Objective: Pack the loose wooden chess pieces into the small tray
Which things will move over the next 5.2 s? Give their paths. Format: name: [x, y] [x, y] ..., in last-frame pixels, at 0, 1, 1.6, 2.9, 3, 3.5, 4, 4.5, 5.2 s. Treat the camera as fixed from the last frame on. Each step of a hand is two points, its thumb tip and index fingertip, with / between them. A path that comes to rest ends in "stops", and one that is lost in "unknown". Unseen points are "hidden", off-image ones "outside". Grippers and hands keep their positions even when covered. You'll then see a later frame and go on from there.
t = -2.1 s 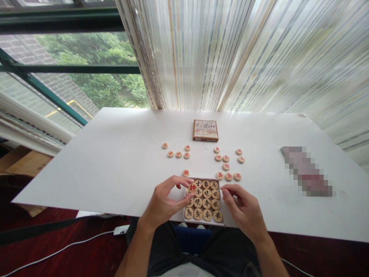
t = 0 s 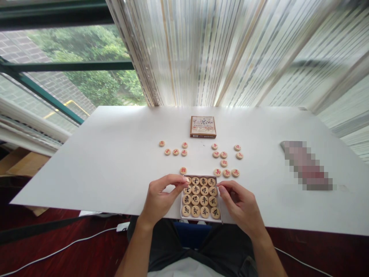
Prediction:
left hand: [186, 185]/[186, 182] [189, 184]/[188, 182] [188, 182]/[189, 180] [187, 183]/[191, 181] [187, 184]/[191, 181] [187, 184]/[191, 181] [187, 184]/[191, 181] [181, 176]/[184, 172] [168, 156]/[171, 149]

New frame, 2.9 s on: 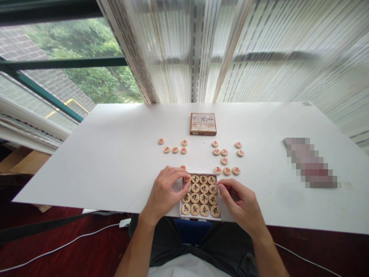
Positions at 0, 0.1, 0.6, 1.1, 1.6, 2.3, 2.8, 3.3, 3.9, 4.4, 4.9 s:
round wooden chess piece with red advisor character: [167, 150] [167, 150] [167, 150] [167, 150] [167, 150] [167, 149] [167, 150] [203, 191] [212, 193] [215, 195] [215, 187]
left hand: [187, 181]/[191, 179] [187, 182]/[191, 179] [186, 182]/[190, 179] [186, 182]/[191, 179] [180, 174]/[183, 170] [168, 154]/[170, 146] [169, 154]/[170, 146] [203, 197]/[203, 183] [211, 204]/[215, 194] [210, 202]/[213, 190] [184, 183]/[188, 178]
right hand: [219, 186]/[216, 187] [219, 186]/[216, 187] [220, 186]/[216, 187] [219, 186]/[217, 187] [220, 186]/[217, 187] [220, 186]/[217, 187] [219, 186]/[216, 187] [220, 191]/[217, 189] [217, 194]/[215, 192] [216, 197]/[215, 191] [219, 192]/[218, 184]

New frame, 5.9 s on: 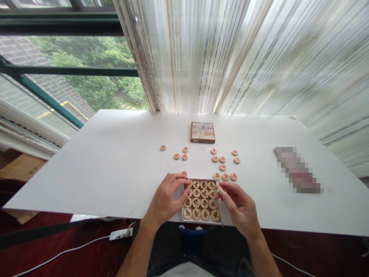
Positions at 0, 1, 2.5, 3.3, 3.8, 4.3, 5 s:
round wooden chess piece with red advisor character: [221, 190] [228, 187] [223, 186] [219, 187] [219, 188] [219, 189] [201, 186]
right hand: [223, 193]/[219, 184] [231, 187]/[221, 184] [222, 191]/[222, 185] [221, 192]/[220, 187] [220, 192]/[219, 182] [221, 190]/[221, 186] [202, 187]/[199, 184]

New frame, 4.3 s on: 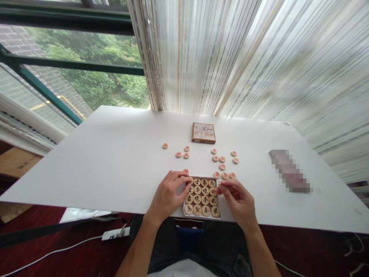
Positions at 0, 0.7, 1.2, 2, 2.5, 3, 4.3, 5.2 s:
round wooden chess piece with red advisor character: [219, 187] [203, 183] [197, 182] stops
left hand: [190, 185]/[194, 180] [189, 184]/[193, 180] [189, 184]/[193, 180] [189, 185]/[193, 180] [189, 185]/[193, 179] [188, 184]/[191, 179] [185, 180]/[186, 180] [179, 157]/[181, 152]
right hand: [221, 187]/[221, 184] [204, 184]/[201, 181] [198, 182]/[197, 183] [201, 184]/[197, 182] [202, 185]/[199, 183] [223, 188]/[220, 187] [222, 187]/[217, 188] [223, 182]/[218, 184]

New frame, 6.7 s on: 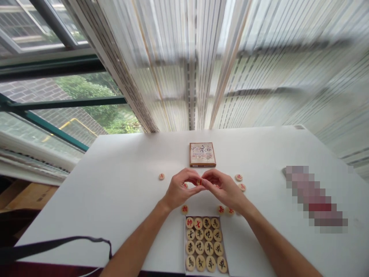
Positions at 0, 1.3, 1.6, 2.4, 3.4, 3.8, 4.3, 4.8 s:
round wooden chess piece with red advisor character: [199, 182] [200, 184] [200, 186] [200, 186] [200, 186] [199, 187] [199, 190] [194, 198]
left hand: [205, 188]/[202, 181] [199, 190]/[200, 179] [199, 192]/[200, 181] [199, 192]/[200, 182] [199, 191]/[199, 182] [200, 192]/[200, 183] [202, 195]/[200, 185] [199, 204]/[195, 192]
right hand: [202, 181]/[201, 181] [203, 189]/[201, 183] [201, 192]/[202, 184] [201, 190]/[201, 186] [201, 192]/[201, 186] [201, 189]/[202, 186] [201, 189]/[202, 188] [198, 197]/[198, 197]

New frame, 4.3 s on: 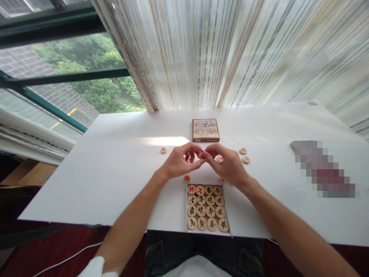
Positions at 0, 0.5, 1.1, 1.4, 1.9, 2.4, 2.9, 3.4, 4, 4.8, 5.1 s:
round wooden chess piece with red advisor character: [201, 155] [197, 162] [190, 174] [190, 180] [188, 192] [189, 197] [192, 200] stops
left hand: [205, 161]/[202, 153] [201, 168]/[197, 158] [192, 179]/[187, 169] [191, 183]/[186, 178] [189, 194]/[185, 191] [190, 199]/[187, 196] [193, 201]/[192, 201] [193, 200]/[191, 197] [193, 202]/[192, 197] [186, 121]/[185, 122] [189, 150]/[187, 150]
right hand: [203, 154]/[204, 154] [200, 161]/[201, 162] [201, 161]/[201, 164] [201, 160]/[201, 164] [201, 160]/[202, 164] [201, 158]/[201, 163] [202, 159]/[202, 163] [202, 158]/[202, 163] [202, 159]/[202, 162] [213, 147]/[213, 151] [223, 139]/[222, 143]

